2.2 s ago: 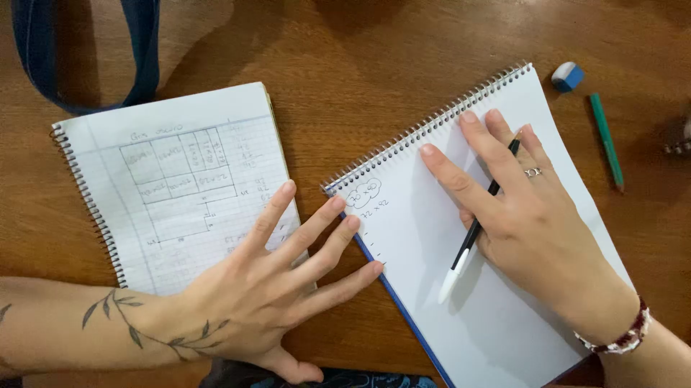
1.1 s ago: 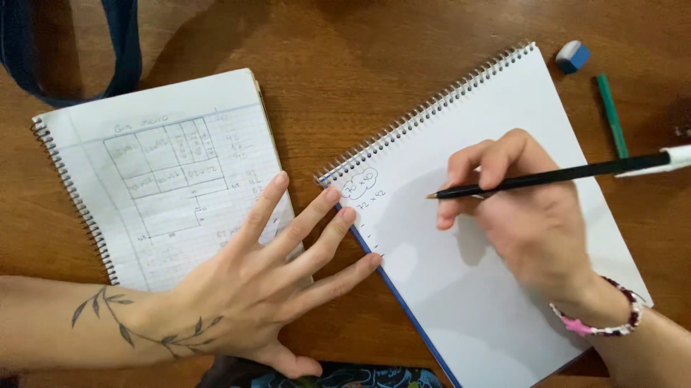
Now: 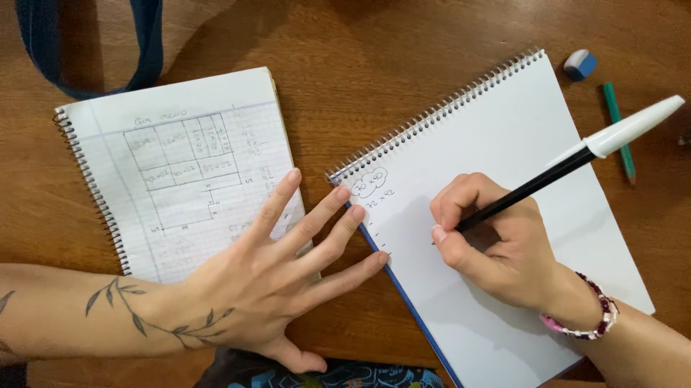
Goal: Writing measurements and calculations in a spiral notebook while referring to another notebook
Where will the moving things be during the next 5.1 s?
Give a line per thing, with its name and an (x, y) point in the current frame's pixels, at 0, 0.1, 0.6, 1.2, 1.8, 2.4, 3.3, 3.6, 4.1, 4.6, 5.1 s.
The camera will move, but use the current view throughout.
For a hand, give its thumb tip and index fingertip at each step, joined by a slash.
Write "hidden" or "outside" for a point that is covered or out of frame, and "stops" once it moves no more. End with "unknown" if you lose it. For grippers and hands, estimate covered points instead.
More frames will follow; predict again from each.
black ballpoint pen with white cap: (551, 177) (550, 178) (550, 179) (550, 180) (549, 180) (548, 180) (549, 179) (549, 178) (549, 177) (550, 177) (539, 197)
right hand: (437, 230)/(450, 230) (437, 229)/(449, 229) (436, 230)/(446, 230) (436, 230)/(445, 229) (434, 230)/(443, 229) (433, 231)/(442, 230) (433, 230)/(445, 229) (434, 231)/(445, 228) (433, 229)/(445, 229) (436, 227)/(446, 226) (432, 207)/(447, 200)

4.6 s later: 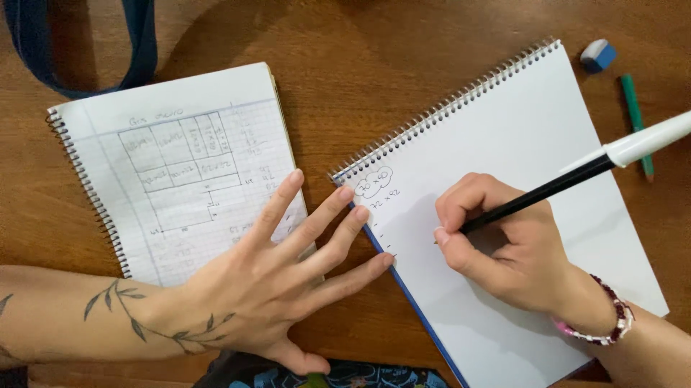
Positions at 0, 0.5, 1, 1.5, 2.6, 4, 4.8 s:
black ballpoint pen with white cap: (566, 181) (554, 204) (489, 224) stops
left hand: (329, 383)/(392, 257) (324, 380)/(382, 255) (324, 371)/(381, 243) (325, 367)/(380, 244) (320, 372)/(376, 244) stops
right hand: (442, 231)/(452, 231) (438, 212)/(454, 204) (383, 220)/(384, 221) (392, 215)/(390, 219) (385, 215)/(382, 219) (387, 210)/(383, 215) (388, 208)/(383, 213)

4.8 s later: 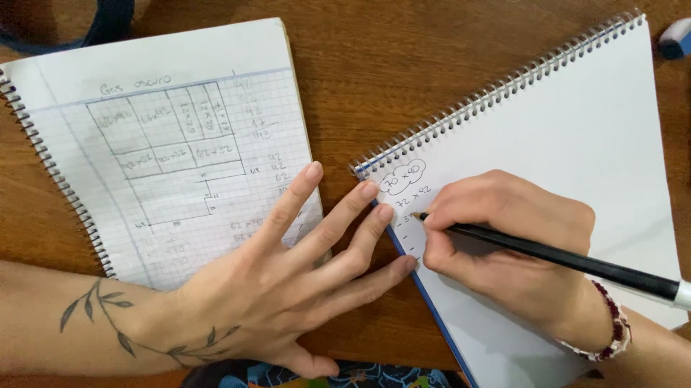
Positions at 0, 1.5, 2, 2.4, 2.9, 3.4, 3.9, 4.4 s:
black ballpoint pen with white cap: (561, 257) (564, 254) (574, 242) (573, 246) (584, 246) outside outside (689, 155)
left hand: (338, 387)/(417, 259) (336, 385)/(420, 259) (339, 385)/(420, 260) outside/(422, 260) (339, 387)/(422, 261) outside/(430, 263) stops
right hand: (430, 216)/(427, 225) (441, 215)/(441, 226) (450, 207)/(450, 217) (453, 209)/(451, 221) (451, 207)/(457, 220) (637, 165)/(661, 156) (618, 176)/(652, 160) (582, 159)/(617, 161)

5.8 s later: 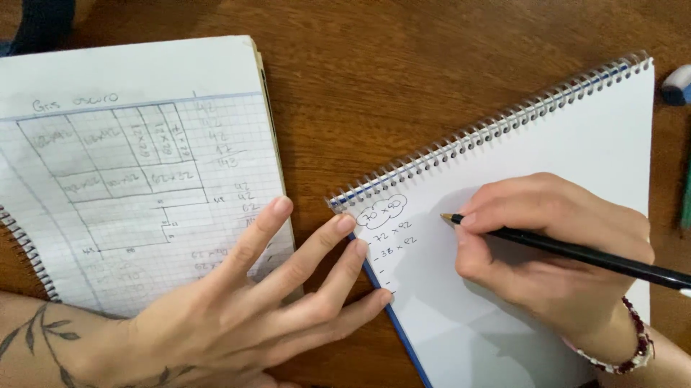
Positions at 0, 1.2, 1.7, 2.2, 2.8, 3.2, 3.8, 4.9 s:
black ballpoint pen with white cap: (583, 254) (584, 256) (591, 249) (571, 273) (586, 270) (588, 268) (647, 196) (537, 329)
left hand: (325, 327)/(394, 291) outside/(394, 297) outside/(394, 297) outside/(392, 294) outside/(397, 295) outside/(395, 294) outside/(398, 293) outside/(395, 296)
right hand: (462, 218)/(466, 225) (468, 212)/(464, 226) (469, 212)/(486, 220) (466, 231)/(459, 248) (470, 223)/(474, 241) (471, 247)/(490, 262) (600, 208)/(636, 197) (416, 268)/(419, 282)

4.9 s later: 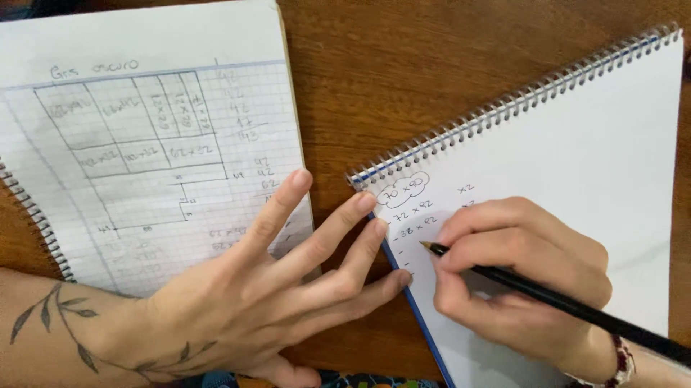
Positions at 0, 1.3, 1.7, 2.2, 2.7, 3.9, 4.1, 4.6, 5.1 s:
black ballpoint pen with white cap: (567, 305) (624, 277) (656, 251) (646, 251) (580, 297) (564, 312) (564, 313) (564, 313) (569, 317)
right hand: (436, 249)/(442, 261) (486, 250)/(502, 254) (548, 241)/(592, 241) (502, 246)/(546, 243) (437, 266)/(457, 266) (425, 265)/(426, 272) (422, 267)/(426, 273) (426, 262)/(426, 272) (434, 256)/(433, 273)

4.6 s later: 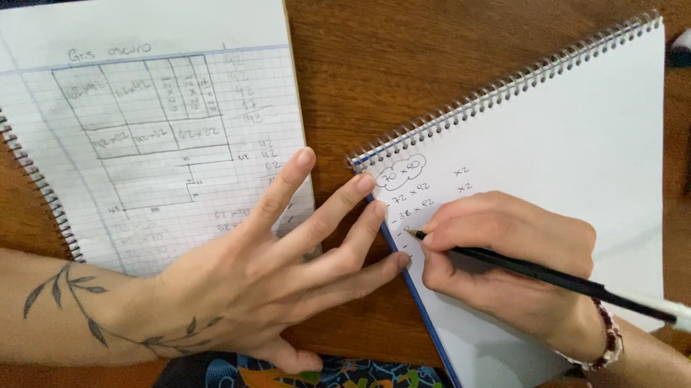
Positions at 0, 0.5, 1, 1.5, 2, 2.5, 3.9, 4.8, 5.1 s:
black ballpoint pen with white cap: (554, 276) (559, 279) (565, 270) (574, 257) (584, 260) (581, 262) (583, 264) (573, 272) (577, 270)
right hand: (425, 237)/(424, 245) (432, 231)/(431, 245) (445, 226)/(445, 239) (453, 223)/(461, 232) (459, 225)/(467, 232) (454, 225)/(464, 232) (458, 227)/(465, 233) (449, 227)/(453, 238) (455, 227)/(455, 237)

